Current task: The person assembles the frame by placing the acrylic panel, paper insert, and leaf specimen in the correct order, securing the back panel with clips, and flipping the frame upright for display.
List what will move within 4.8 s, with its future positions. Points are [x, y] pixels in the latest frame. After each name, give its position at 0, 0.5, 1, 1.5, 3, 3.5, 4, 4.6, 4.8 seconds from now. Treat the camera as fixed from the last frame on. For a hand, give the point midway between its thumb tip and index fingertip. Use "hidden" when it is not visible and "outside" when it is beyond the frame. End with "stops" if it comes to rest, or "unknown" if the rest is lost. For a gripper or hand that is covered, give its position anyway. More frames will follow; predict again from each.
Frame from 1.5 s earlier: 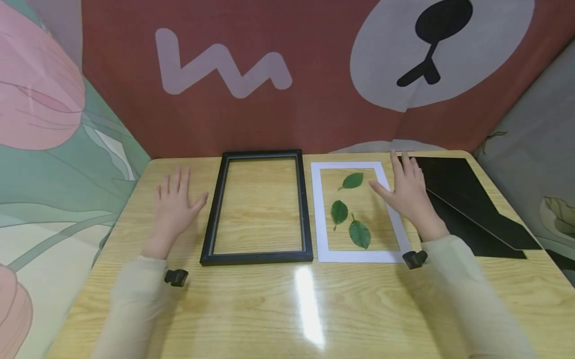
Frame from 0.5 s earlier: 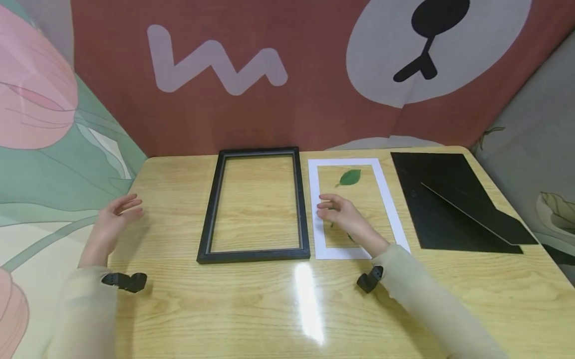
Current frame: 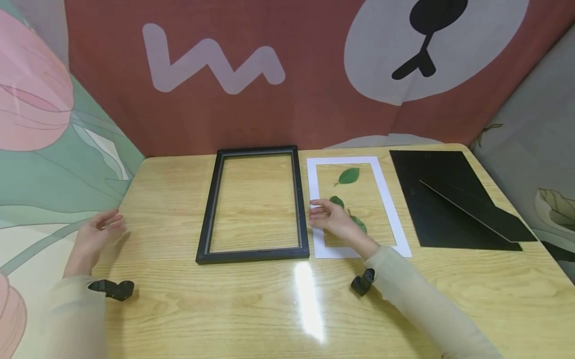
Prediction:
clear acrylic panel: [162, 206] [162, 206] [162, 206] [161, 206] [159, 206] [158, 201] [157, 195] [149, 188] [146, 186]

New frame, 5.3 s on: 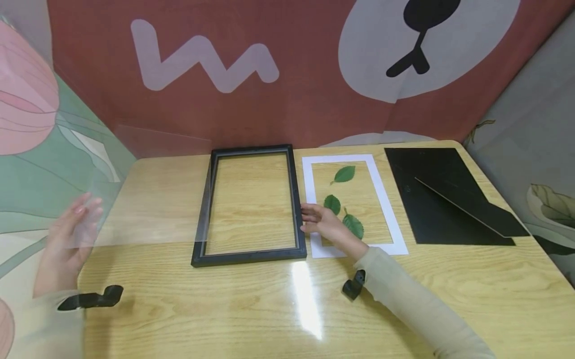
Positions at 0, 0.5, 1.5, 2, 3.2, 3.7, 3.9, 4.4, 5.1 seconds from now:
clear acrylic panel: [146, 184] [191, 188] [238, 197] [247, 197] [251, 201] stops
left hand: [90, 202] [136, 206] [190, 210] [201, 207] [208, 210] [209, 210] [210, 210] [211, 209] [216, 211]

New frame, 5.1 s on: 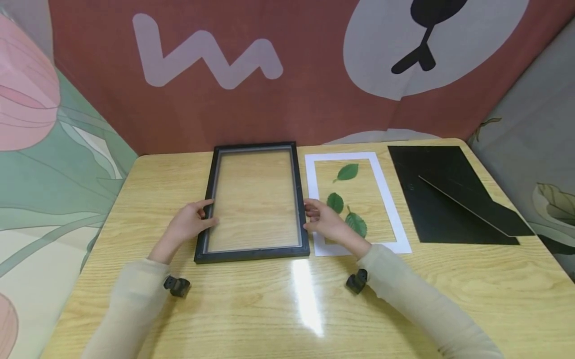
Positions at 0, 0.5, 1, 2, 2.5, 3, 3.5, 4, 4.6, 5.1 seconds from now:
clear acrylic panel: [253, 199] [255, 199] [257, 199] [270, 206] stops
white paper mat insert: [351, 201] [351, 201] [351, 201] [351, 201] [351, 201] [352, 202] [352, 203] [355, 200] [363, 190] [344, 175]
left hand: [218, 209] [229, 210] [241, 211] [246, 215] [246, 214] unknown
right hand: [307, 212] [295, 222] [295, 228] [371, 199] [404, 199] [398, 206] [397, 212] [401, 206] [415, 186] [401, 182]

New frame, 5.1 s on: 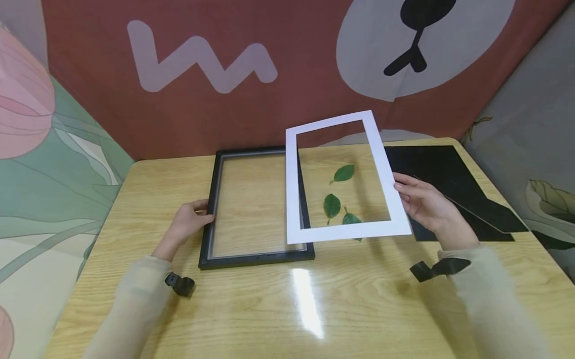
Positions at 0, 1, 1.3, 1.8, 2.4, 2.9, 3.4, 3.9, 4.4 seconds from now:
white paper mat insert: [340, 176] [279, 202] [272, 201] [267, 201] stops
left hand: [213, 208] [223, 210] stops
right hand: [396, 181] [327, 203] [320, 205] [313, 202] [315, 205] [321, 206] [318, 208] [348, 197] [351, 204]

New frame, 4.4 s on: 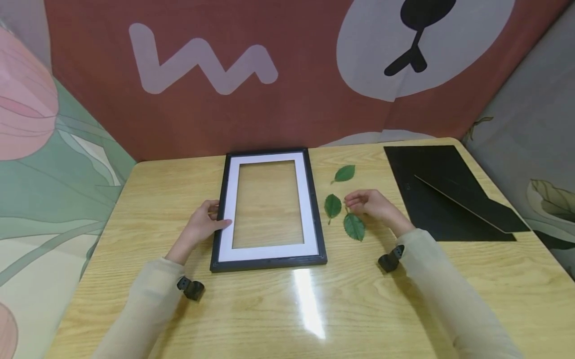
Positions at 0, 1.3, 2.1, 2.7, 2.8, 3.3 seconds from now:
green leaf: [354, 226] [358, 227] [356, 210] [345, 192] [342, 191] [310, 174]
right hand: [352, 204] [352, 213] [358, 189] [355, 169] [353, 166] [332, 157]

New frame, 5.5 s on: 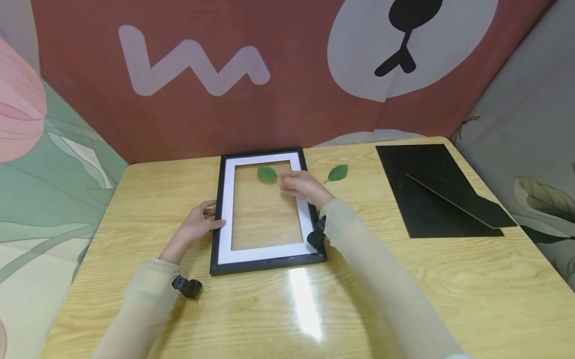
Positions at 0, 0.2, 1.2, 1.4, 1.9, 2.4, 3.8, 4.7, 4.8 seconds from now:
green leaf: hidden [322, 208] [322, 208] [322, 204] [325, 202] [335, 196] [293, 174] [269, 193] [268, 193]
right hand: [285, 179] [288, 179] [326, 207] [325, 211] [330, 212] [347, 206] [309, 181] [288, 191] [287, 191]

